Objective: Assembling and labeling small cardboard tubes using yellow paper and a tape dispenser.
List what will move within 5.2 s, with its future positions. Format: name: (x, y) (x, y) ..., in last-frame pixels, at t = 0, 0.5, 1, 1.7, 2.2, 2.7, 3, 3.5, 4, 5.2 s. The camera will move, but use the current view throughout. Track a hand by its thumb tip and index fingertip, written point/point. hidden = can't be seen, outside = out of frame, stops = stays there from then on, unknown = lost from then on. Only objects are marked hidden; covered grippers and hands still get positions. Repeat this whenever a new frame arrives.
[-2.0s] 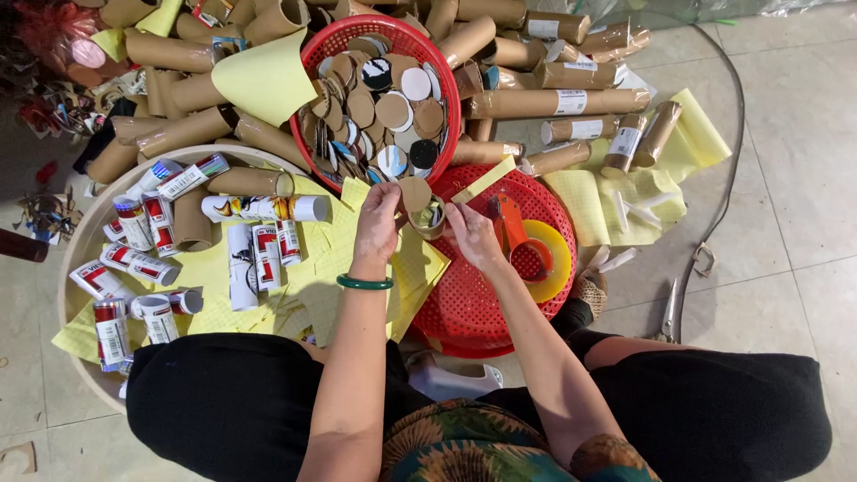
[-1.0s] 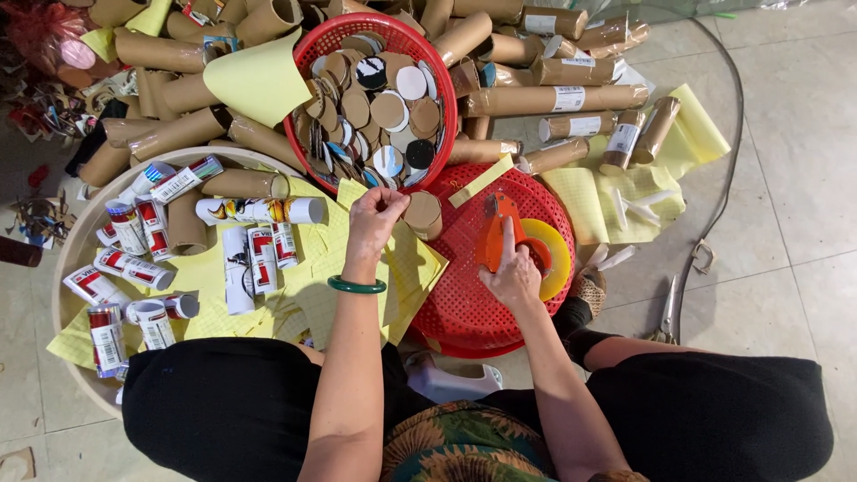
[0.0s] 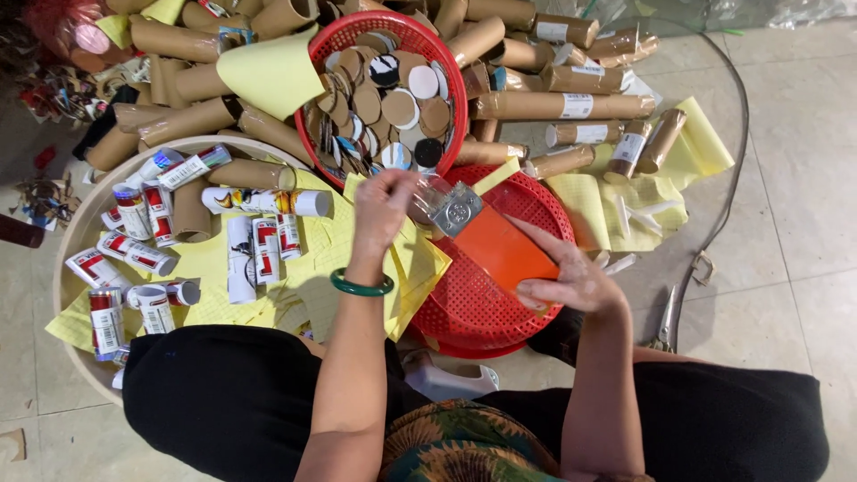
round cardboard disc: (424, 206) (424, 206) (435, 210) (441, 200) (438, 200) (430, 196) (434, 198) (433, 209) (442, 210) (426, 201)
orange tape dispenser: (493, 242) (509, 258) (500, 255) (504, 253) (510, 241) (493, 245) (493, 247) (520, 248) (507, 254) (497, 237)
left hand: (415, 180)/(419, 183) (409, 197)/(411, 202) (414, 197)/(376, 183) (452, 225)/(438, 174) (423, 184)/(415, 165) (433, 199)/(450, 210) (440, 203)/(449, 202) (397, 186)/(393, 199) (473, 216)/(450, 183) (454, 222)/(423, 198)
right hand: (523, 291)/(504, 221) (512, 281)/(512, 230) (502, 276)/(505, 228) (499, 279)/(512, 226) (539, 282)/(525, 222) (525, 287)/(500, 225) (522, 286)/(501, 225) (536, 273)/(525, 224) (503, 274)/(503, 225) (496, 264)/(508, 214)

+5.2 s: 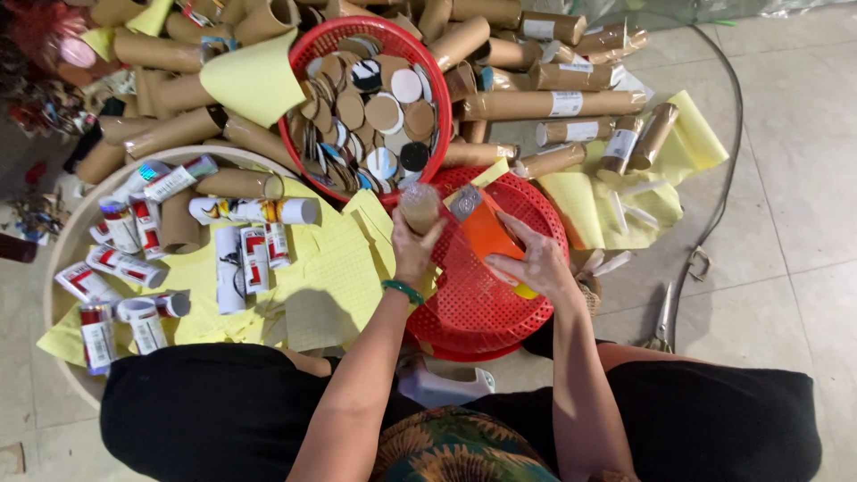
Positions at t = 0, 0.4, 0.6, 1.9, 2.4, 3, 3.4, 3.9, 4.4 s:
cardboard tube with white label: (420, 213) (450, 237) (448, 227) (430, 225) stops
round cardboard disc: hidden hidden hidden (382, 163) (433, 214) (434, 220) (425, 216) stops
orange tape dispenser: (490, 236) (512, 225) (509, 227) (513, 228) (509, 229) (506, 229) (515, 227) (505, 243) (503, 251)
left hand: (448, 222)/(416, 198) (430, 216)/(463, 225) (414, 213)/(450, 215) (386, 166)/(385, 167) (420, 205)/(422, 202) (424, 211)/(423, 202) (420, 198)/(417, 187) (436, 198)/(446, 207) (440, 206)/(450, 212)
right hand: (490, 263)/(502, 212) (510, 245)/(529, 204) (506, 248)/(524, 205) (513, 234)/(528, 203) (507, 233)/(524, 203) (506, 236)/(520, 205) (518, 245)/(532, 205) (530, 293)/(521, 221) (538, 299)/(520, 229)

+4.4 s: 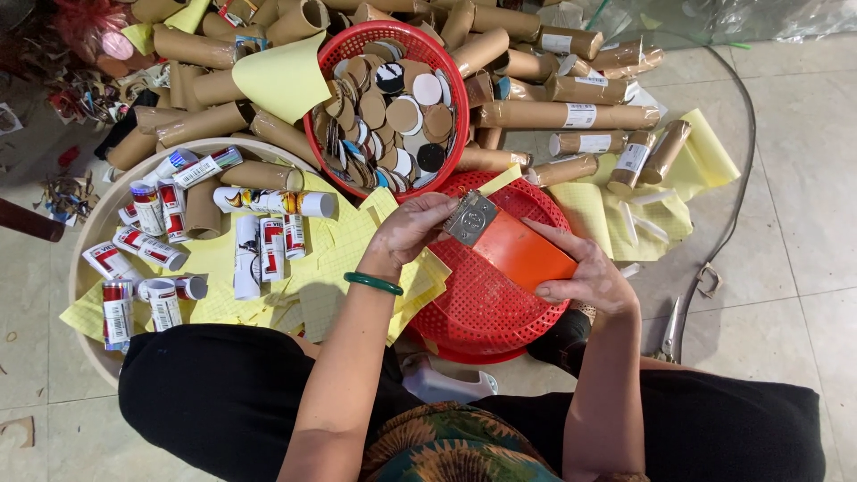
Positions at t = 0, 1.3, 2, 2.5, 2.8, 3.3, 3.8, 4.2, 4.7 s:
cardboard tube with white label: (439, 225) (439, 225) (439, 225) (439, 225) (433, 220) (443, 218) (424, 203) (428, 213) (424, 215)
round cardboard disc: (436, 211) (436, 211) (436, 211) (436, 211) (433, 211) (444, 211) (425, 198) stops
orange tape dispenser: (512, 246) (515, 240) (538, 259) (531, 258) (503, 250) (502, 246) (495, 231) (521, 231) (494, 228)
left hand: (452, 201)/(461, 208) (439, 184)/(446, 184) (388, 174)/(390, 184) (393, 188)/(393, 203) (415, 200)/(421, 210) (460, 216)/(434, 189) (439, 217)/(428, 174) (438, 230)/(434, 183) (422, 169)/(429, 176)
right hand: (543, 294)/(528, 226) (547, 288)/(531, 224) (565, 293)/(551, 238) (545, 287)/(542, 236) (503, 274)/(508, 225) (494, 284)/(503, 225) (481, 267)/(492, 206) (530, 261)/(534, 207) (525, 276)/(510, 213)

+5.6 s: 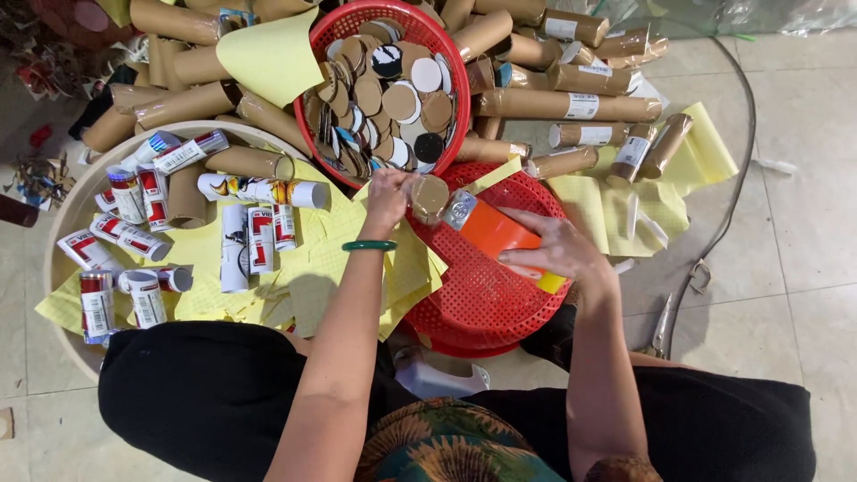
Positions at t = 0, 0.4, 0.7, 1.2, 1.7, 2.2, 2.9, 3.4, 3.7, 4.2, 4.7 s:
cardboard tube with white label: (428, 204) (450, 206) (446, 207) (436, 210) (458, 203) (466, 223) (528, 90) (595, 66) stops
round cardboard disc: (428, 194) (424, 188) (420, 183) (411, 172) (429, 171) (437, 179) hidden hidden hidden hidden hidden
orange tape dispenser: (499, 237) (509, 238) (534, 231) (523, 260) stops
rolled red and white flag sticker: (283, 225) (283, 225) (283, 225) (283, 225) (283, 225) (283, 225) (283, 225) (293, 227) (322, 204) (420, 207) (419, 219)
left hand: (405, 182)/(406, 173) (467, 195)/(458, 183) (461, 189)/(459, 186) (424, 164)/(430, 163) (470, 189)/(455, 178) (447, 189)/(452, 169) (386, 197)/(399, 204) (301, 238)/(305, 237) (329, 232)/(334, 237) (392, 206)/(392, 214) (423, 207)/(427, 205)
right hand: (504, 260)/(501, 209) (502, 272)/(503, 215) (491, 284)/(487, 221) (471, 242)/(483, 207) (463, 249)/(490, 205) (482, 252)/(479, 224) (504, 186)/(504, 174) (462, 197)/(455, 188) (460, 199)/(452, 189) (444, 210)/(444, 193) (437, 225)/(437, 217)

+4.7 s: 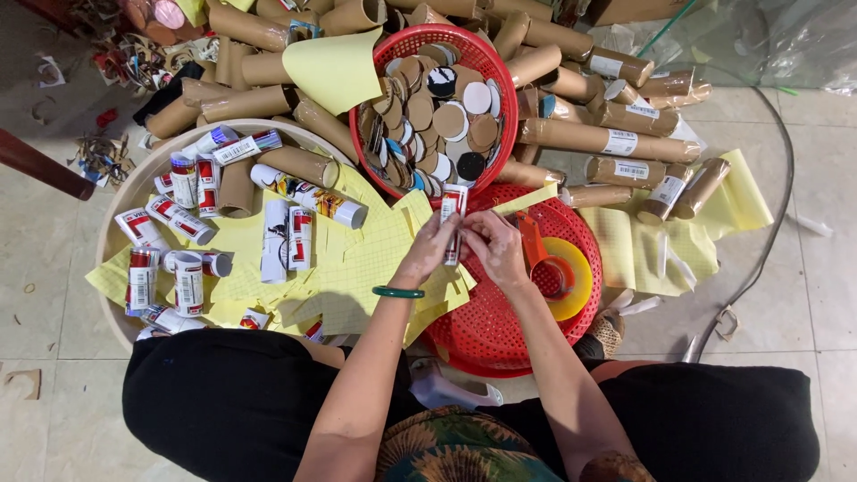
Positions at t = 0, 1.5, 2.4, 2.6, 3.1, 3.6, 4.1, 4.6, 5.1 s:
rolled red and white flag sticker: (451, 224) (445, 228) (474, 194) (476, 207) (508, 330) (434, 259) (425, 231) (427, 233) (434, 229)
plain brown cardboard tube: hidden (529, 97) (529, 97) (529, 97) (529, 97) (520, 207) (492, 247) (471, 248) (463, 253)
white shipping label: (451, 208) (481, 217) (445, 179) (443, 197) (467, 323) (396, 243) (407, 213) hidden hidden
small white paper slip: hidden hidden (493, 243) (484, 267) (484, 267) (484, 267) (484, 267) hidden hidden
left hand: (453, 213)/(456, 212) (460, 254)/(447, 233) (462, 194)/(467, 190) (458, 213)/(466, 206) (483, 372)/(510, 324) (405, 256)/(435, 248) (416, 220)/(427, 223) (417, 220)/(429, 220) (448, 245)/(426, 230)
right hand: (465, 232)/(466, 225) (509, 215)/(506, 216) (517, 222)/(518, 214) (525, 225)/(526, 218) (499, 197)/(520, 158) (585, 205)/(573, 207) (519, 206)/(521, 216) (468, 210)/(467, 190) (474, 233)/(473, 227)

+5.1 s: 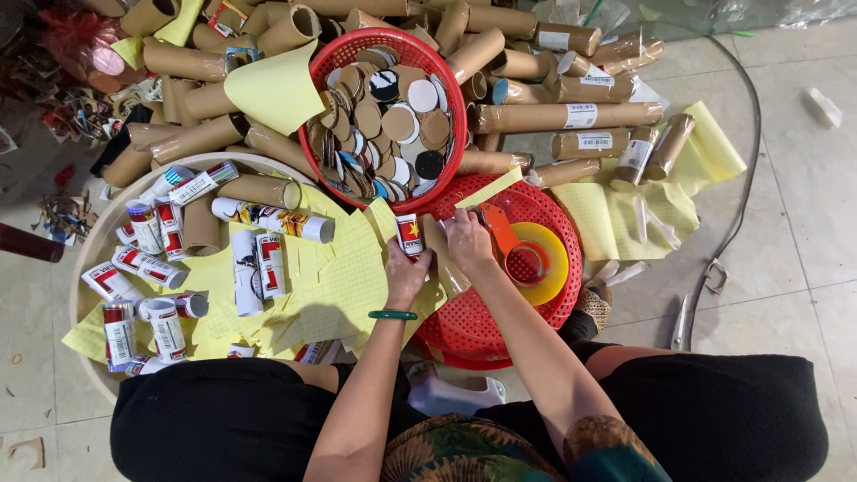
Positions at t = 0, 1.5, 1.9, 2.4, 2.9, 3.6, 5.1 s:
rolled red and white flag sticker: (410, 238) (396, 221) (396, 221) (439, 220) (413, 211) (375, 219) (424, 249)
white shipping label: hidden (439, 212) (440, 213) (443, 217) (446, 222) (420, 207) (465, 240)
left hand: (429, 250)/(405, 238) (420, 214)/(408, 205) (420, 215)/(409, 206) (448, 229)/(437, 211) (439, 222)/(422, 196) (397, 212)/(395, 207) (458, 251)/(425, 247)
right hand: (454, 233)/(453, 227) (468, 220)/(464, 217) (466, 220)/(464, 219) (457, 229)/(459, 223) (465, 225)/(464, 226) (554, 186)/(537, 193) (475, 235)/(478, 218)

